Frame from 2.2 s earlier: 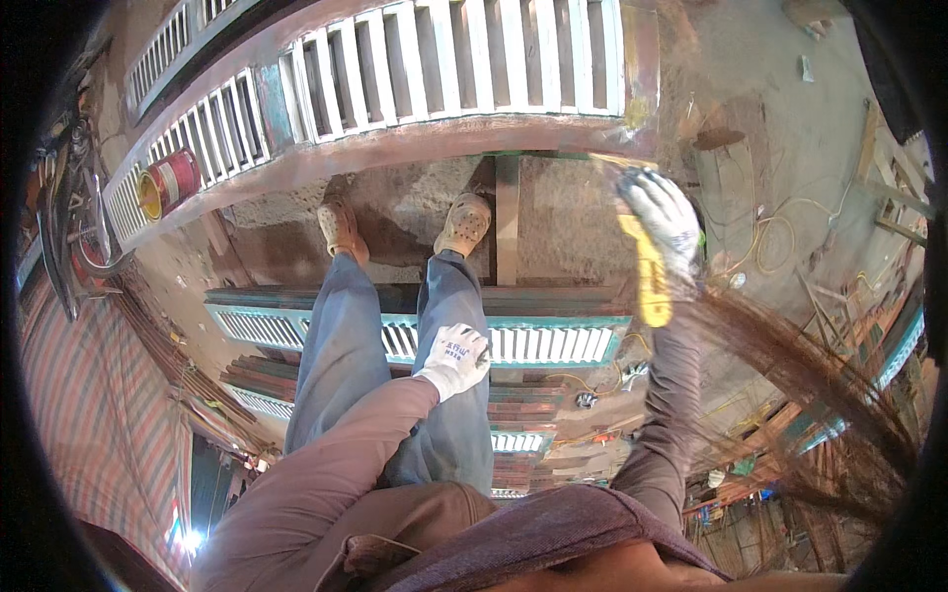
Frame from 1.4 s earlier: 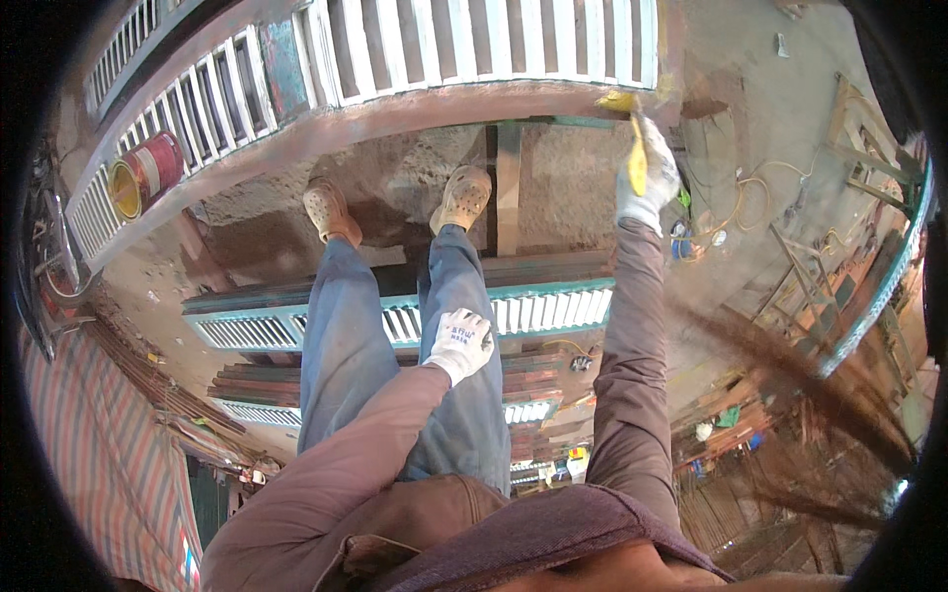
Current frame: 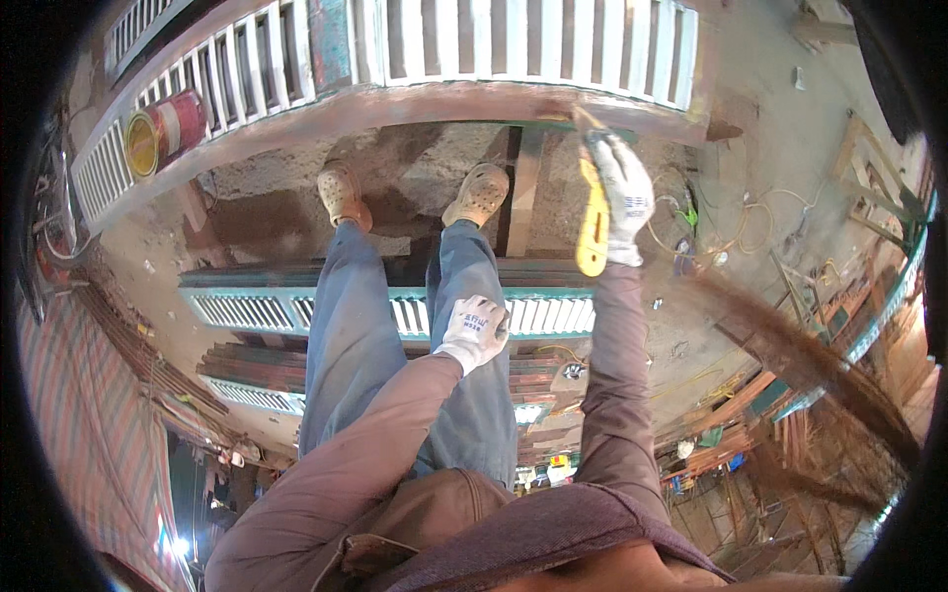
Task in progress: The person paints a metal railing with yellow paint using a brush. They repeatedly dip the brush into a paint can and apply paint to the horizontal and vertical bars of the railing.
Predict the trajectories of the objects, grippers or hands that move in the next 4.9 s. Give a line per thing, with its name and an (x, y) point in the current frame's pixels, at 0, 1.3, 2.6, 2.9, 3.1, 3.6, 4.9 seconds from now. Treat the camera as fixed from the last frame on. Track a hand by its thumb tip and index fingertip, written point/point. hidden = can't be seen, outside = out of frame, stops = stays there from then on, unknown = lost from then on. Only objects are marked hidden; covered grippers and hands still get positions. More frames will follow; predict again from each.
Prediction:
yellow-handled putty scraper: (592, 192) (576, 160) (567, 212) (542, 145) (434, 185) (515, 160) (531, 158)
left hand: (503, 325)/(499, 320) (401, 332)/(403, 321) (369, 328)/(362, 320) (356, 328)/(351, 321) (352, 324)/(349, 319) (357, 330)/(353, 325) (352, 324)/(349, 320)
right hand: (594, 163)/(591, 140) (584, 146)/(583, 117) (561, 176)/(564, 156) (545, 132)/(549, 119) (439, 167)/(434, 138) (524, 129)/(508, 107) (523, 130)/(508, 104)

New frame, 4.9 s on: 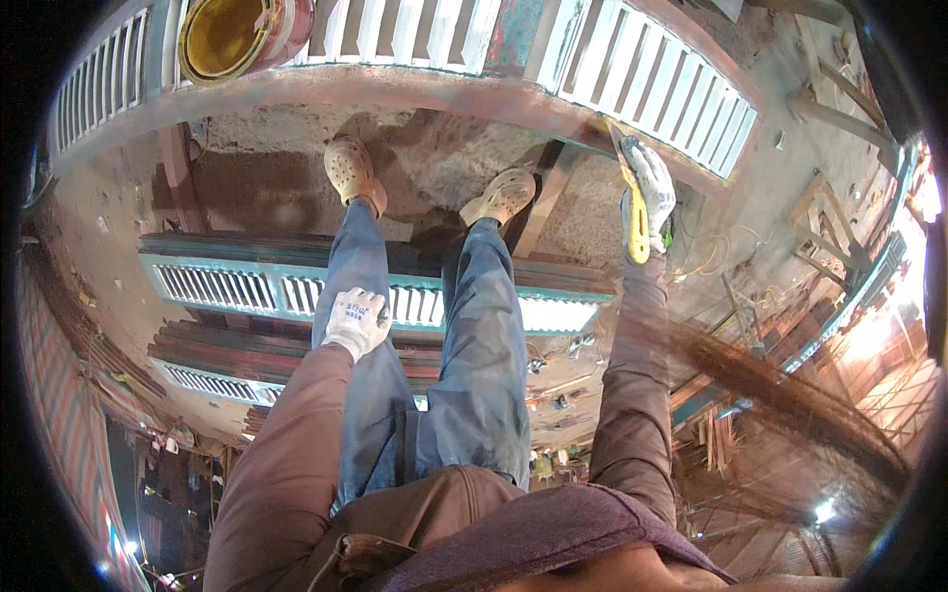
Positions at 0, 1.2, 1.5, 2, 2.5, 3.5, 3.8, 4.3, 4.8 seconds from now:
yellow-handled putty scraper: (631, 192) (627, 193) (529, 178) (496, 172) (469, 172) (319, 80) (326, 90) (601, 192) (525, 169)
wooden stir stick: (265, 18) (265, 18) (265, 18) (265, 18) (298, 10) (124, 131) (166, 134) (265, 36) (265, 36)
left hand: (385, 314)/(379, 309) (381, 308)/(374, 302) (379, 305)/(372, 299) (356, 261)/(317, 230) (312, 17)/outside (134, 136)/(120, 128) (181, 135)/(156, 118) (264, 146)/(195, 131) (359, 277)/(334, 250)
right hand: (626, 167)/(626, 144) (629, 178)/(639, 163) (541, 160)/(542, 142) (493, 167)/(494, 138) (423, 160)/(445, 142) (268, 81)/(295, 65) (274, 97)/(290, 79) (585, 179)/(599, 167) (531, 155)/(537, 139)

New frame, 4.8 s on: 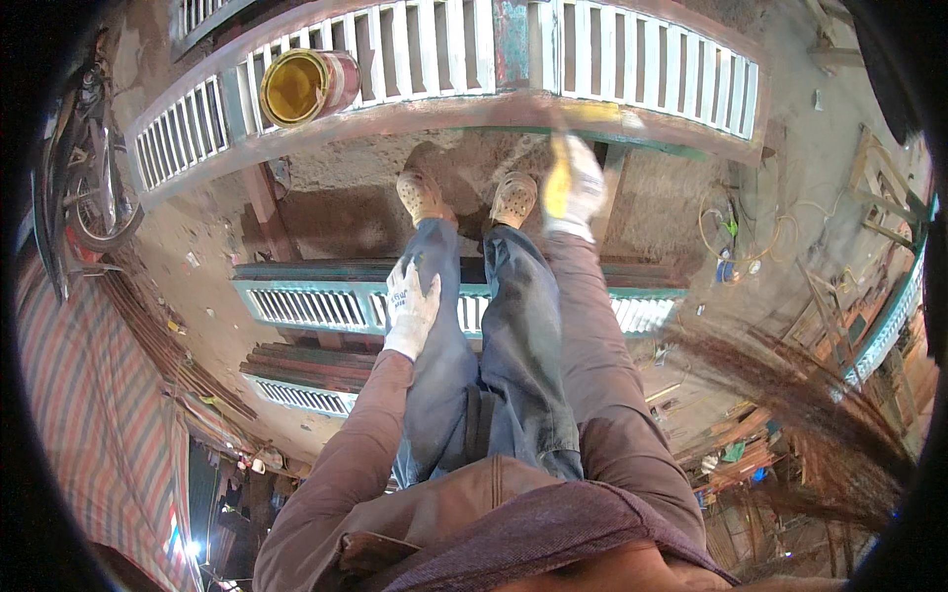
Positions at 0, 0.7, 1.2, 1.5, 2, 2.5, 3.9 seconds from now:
yellow-handled putty scraper: (558, 166) (635, 154) (591, 150) (501, 149) (556, 156) (521, 180) (537, 187)
left hand: (433, 277)/(410, 256) (384, 293)/(380, 289) stops
right hand: (561, 153)/(563, 138) (634, 146)/(640, 126) (590, 133)/(597, 124) (511, 144)/(512, 120) (562, 136)/(554, 112) (525, 157)/(520, 135) (545, 161)/(533, 138)

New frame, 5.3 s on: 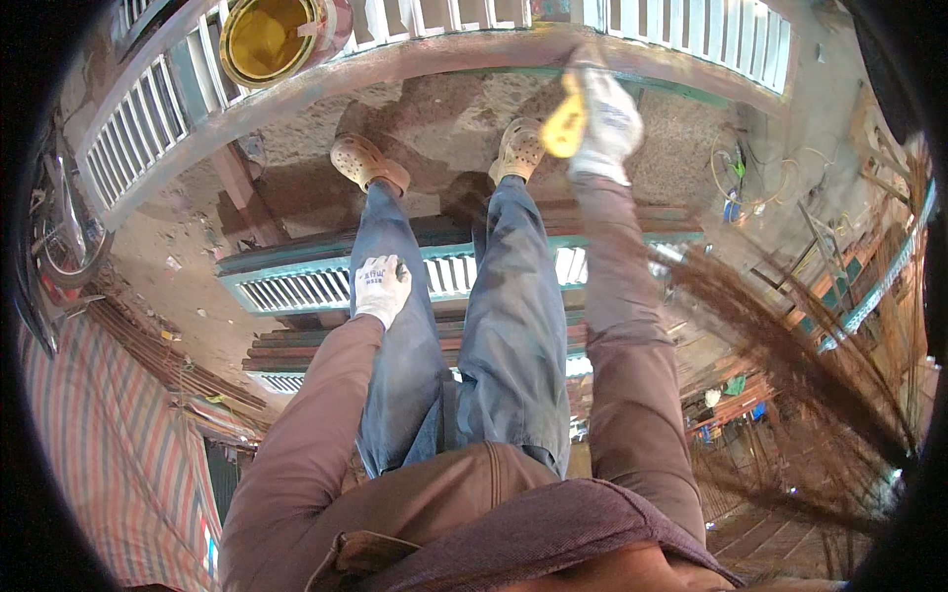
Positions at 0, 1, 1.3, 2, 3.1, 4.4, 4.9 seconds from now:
yellow-handled putty scraper: (572, 104) (581, 131) (580, 124) (612, 101) (570, 69) (377, 44) (594, 38)
wooden stir stick: (307, 30) (307, 30) (307, 30) (307, 30) (259, 30) (189, 132) (251, 78)
left hand: (401, 269)/(394, 266) (394, 267)/(386, 265) (394, 266)/(387, 264) (366, 211)/(317, 192) (268, 32)/(258, 31) (208, 123)/(199, 123) (289, 67)/(220, 95)
right hand: (580, 79)/(576, 69) (593, 110)/(591, 87) (601, 106)/(601, 85) (604, 79)/(608, 65) (534, 66)/(537, 47) (329, 61)/(348, 38) (549, 49)/(539, 28)

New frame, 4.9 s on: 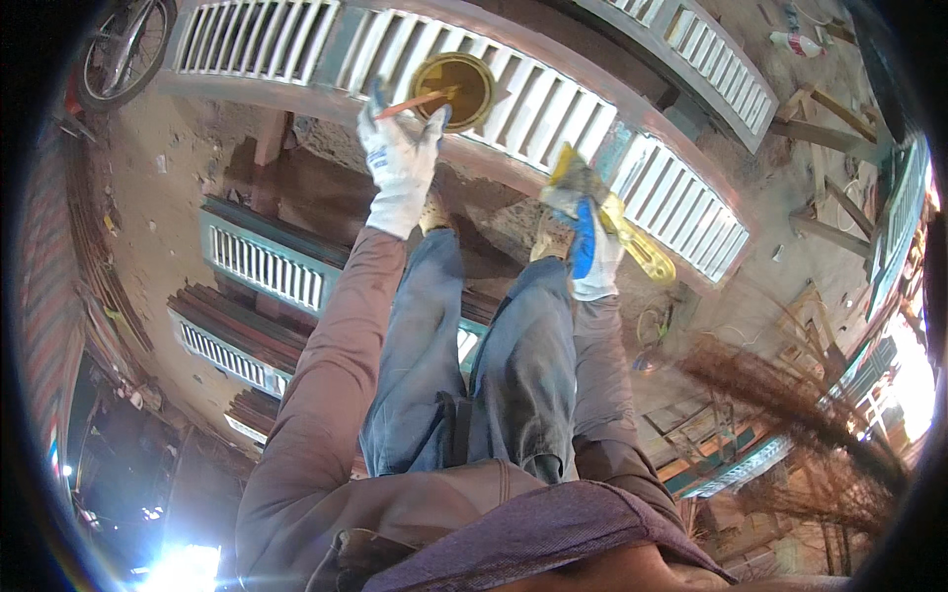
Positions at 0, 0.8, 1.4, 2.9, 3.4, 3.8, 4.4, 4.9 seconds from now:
yellow-handled putty scraper: (610, 216) (632, 187) (624, 183) (656, 196) (658, 203) (634, 195) (623, 223) (627, 227)
wooden stir stick: (412, 104) (384, 122) (384, 122) hidden hidden hidden hidden hidden
left hand: (435, 116)/(380, 91) (615, 326)/(607, 307) (612, 328)/(607, 313) (613, 329)/(611, 317) (612, 326)/(609, 316) (610, 333)/(608, 321) stops
right hand: (581, 209)/(582, 192) (629, 169)/(620, 154) (627, 161)/(613, 147) (637, 175)/(626, 171) (645, 179)/(633, 172) (629, 169)/(614, 160) (617, 200)/(605, 190) (617, 207)/(607, 201)

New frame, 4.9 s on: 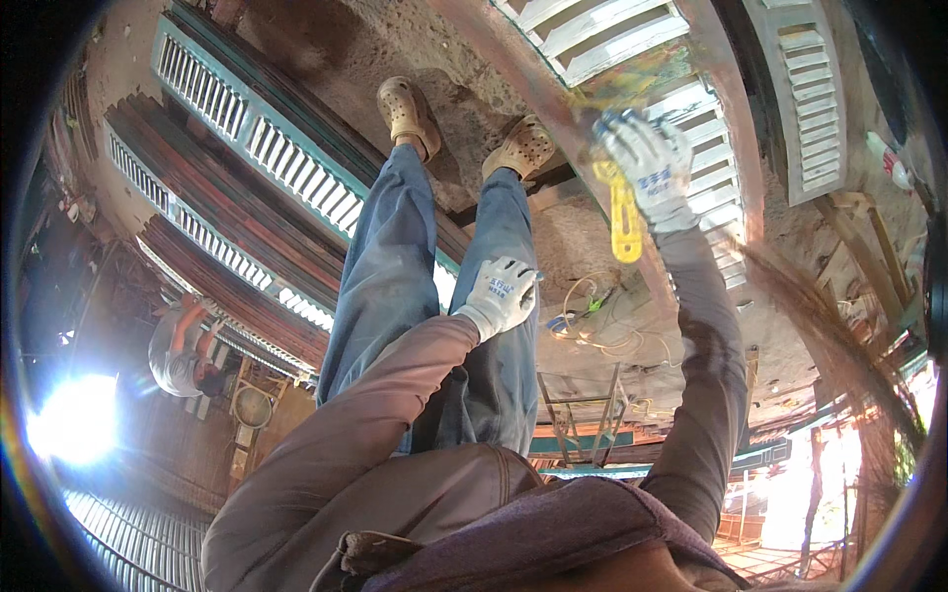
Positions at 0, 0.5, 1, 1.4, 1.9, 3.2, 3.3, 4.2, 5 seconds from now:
yellow-handled putty scraper: (616, 184) (632, 179) (615, 190) (626, 175) (629, 171) (712, 171) (728, 184) (702, 243) (439, 190)
left hand: (529, 292)/(532, 280) (531, 291)/(534, 279) (531, 291)/(533, 280) (530, 291)/(533, 279) (538, 288)/(542, 271) outside unknown
right hand: (616, 151)/(606, 137) (639, 154)/(634, 134) (626, 157)/(619, 137) (638, 146)/(631, 122) (638, 131)/(631, 109) (701, 133)/(702, 139) (721, 147)/(722, 153) (691, 219)/(711, 205) (410, 157)/(437, 140)

